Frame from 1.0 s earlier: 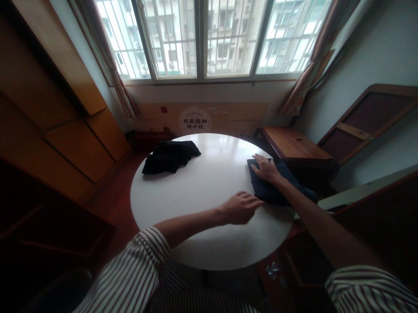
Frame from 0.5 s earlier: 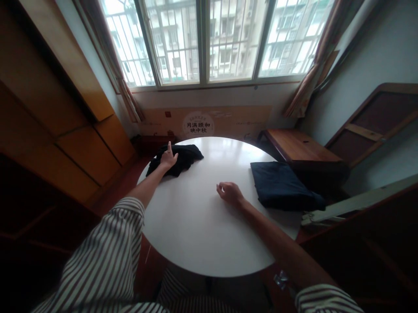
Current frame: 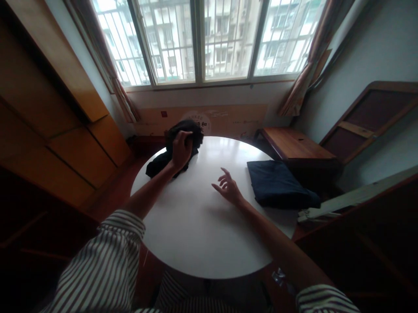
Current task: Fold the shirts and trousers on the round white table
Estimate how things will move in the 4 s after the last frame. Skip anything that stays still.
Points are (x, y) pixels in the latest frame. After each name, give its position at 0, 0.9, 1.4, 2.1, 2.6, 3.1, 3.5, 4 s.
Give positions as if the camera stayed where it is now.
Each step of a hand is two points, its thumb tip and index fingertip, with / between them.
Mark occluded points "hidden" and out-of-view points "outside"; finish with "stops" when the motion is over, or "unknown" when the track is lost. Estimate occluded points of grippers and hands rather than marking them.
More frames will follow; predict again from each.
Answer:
black polo shirt with white sleeve stripes: (187, 164) (212, 177) (211, 179) (197, 182) (198, 190) (209, 186) (209, 205) (224, 188)
right hand: (213, 185)/(217, 171) (238, 172)/(236, 169) (238, 174)/(236, 167) (232, 175)/(232, 163) (216, 181)/(219, 184) unknown

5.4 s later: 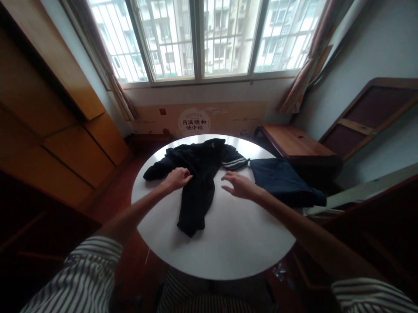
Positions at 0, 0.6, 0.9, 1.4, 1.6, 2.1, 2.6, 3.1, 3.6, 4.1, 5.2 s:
black polo shirt with white sleeve stripes: (201, 176) (199, 181) (208, 188) (207, 188) (207, 194) (207, 197) (205, 192) (208, 192) (207, 191) (203, 196) (204, 198)
left hand: (189, 161)/(189, 158) (181, 177)/(182, 178) (174, 188)/(174, 188) (179, 208)/(184, 212) (167, 217)/(169, 222) (194, 167)/(197, 169) (202, 143)/(202, 140) (192, 183)/(195, 180) (176, 241)/(185, 234) (142, 240)/(146, 240) (134, 244)/(150, 242)
right hand: (223, 187)/(220, 182) (217, 204)/(215, 207) (241, 214)/(236, 217) (240, 220)/(232, 221) (248, 230)/(243, 233) (204, 205)/(198, 198) (197, 244)/(182, 233) (198, 227)/(186, 218) (220, 270)/(213, 241) (282, 252)/(274, 260) (279, 261)/(276, 269)

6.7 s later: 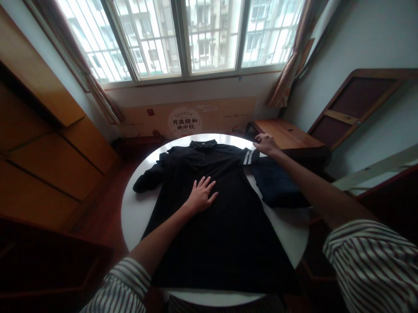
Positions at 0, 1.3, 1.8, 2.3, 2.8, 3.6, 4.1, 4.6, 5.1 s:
black polo shirt with white sleeve stripes: (210, 204) (214, 210) (213, 212) (214, 205) (214, 205) (213, 206) (217, 210) (214, 209) (212, 209)
left hand: (218, 194)/(215, 182) (148, 291)/(164, 286) (156, 161)/(156, 163) (168, 157)/(163, 156) (155, 151)/(153, 143) (188, 169)/(187, 159) stops
right hand: (251, 143)/(251, 143) (313, 281)/(301, 288) (193, 212)/(187, 206) (180, 211)/(178, 196) (177, 242)/(169, 215) (172, 310)/(151, 272) (205, 176)/(205, 179) unknown

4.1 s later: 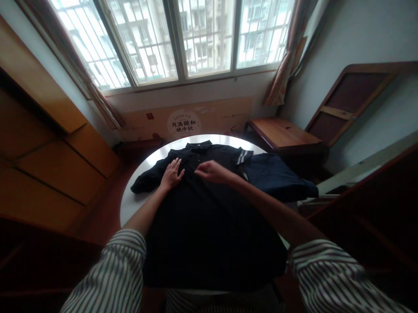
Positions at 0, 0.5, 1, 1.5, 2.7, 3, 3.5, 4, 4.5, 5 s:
left hand: (184, 171)/(182, 160) (184, 171)/(182, 160) (184, 171)/(182, 160) (184, 171)/(182, 160) (169, 286)/(177, 273) (161, 280)/(172, 274) (137, 268)/(152, 271) (130, 277)/(137, 284) (124, 276)/(126, 278) (120, 281)/(119, 291)

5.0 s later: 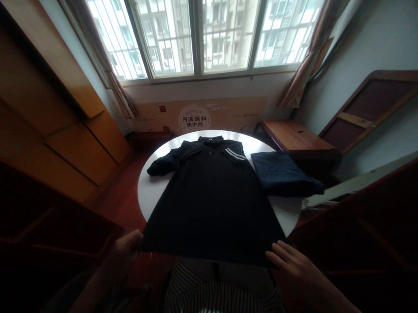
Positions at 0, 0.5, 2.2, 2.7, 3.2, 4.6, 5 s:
black polo shirt with white sleeve stripes: (212, 195) (212, 195) (233, 198) (233, 198) (240, 203) (233, 200) (238, 197)
left hand: (138, 243)/(137, 250) (144, 240)/(146, 230) (256, 257)/(270, 250) (272, 276)/(277, 260) (292, 285)/(293, 276) (219, 129)/(218, 126) (221, 178)/(209, 182)
right hand: (285, 262)/(263, 254) (270, 255)/(261, 254) unknown

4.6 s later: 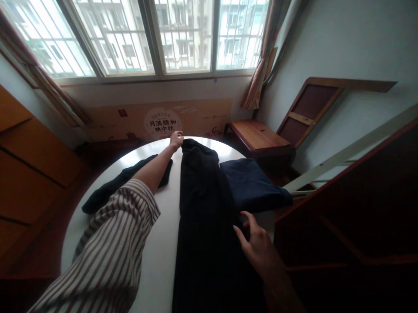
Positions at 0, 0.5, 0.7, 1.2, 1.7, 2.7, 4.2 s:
black polo shirt with white sleeve stripes: (208, 217) (208, 223) (202, 225) (206, 226) (207, 213) (202, 216) (195, 226)
left hand: (184, 138)/(182, 134) (188, 199)/(174, 207) (176, 203)/(162, 212) (184, 200)/(182, 204) (188, 205)/(187, 205) outside/(189, 286) outside
right hand: (238, 227)/(236, 217) (244, 233)/(244, 244) (239, 243)/(242, 259) (194, 156)/(193, 158) (188, 145)/(186, 141) (243, 281)/(241, 258) (224, 240)/(226, 217)

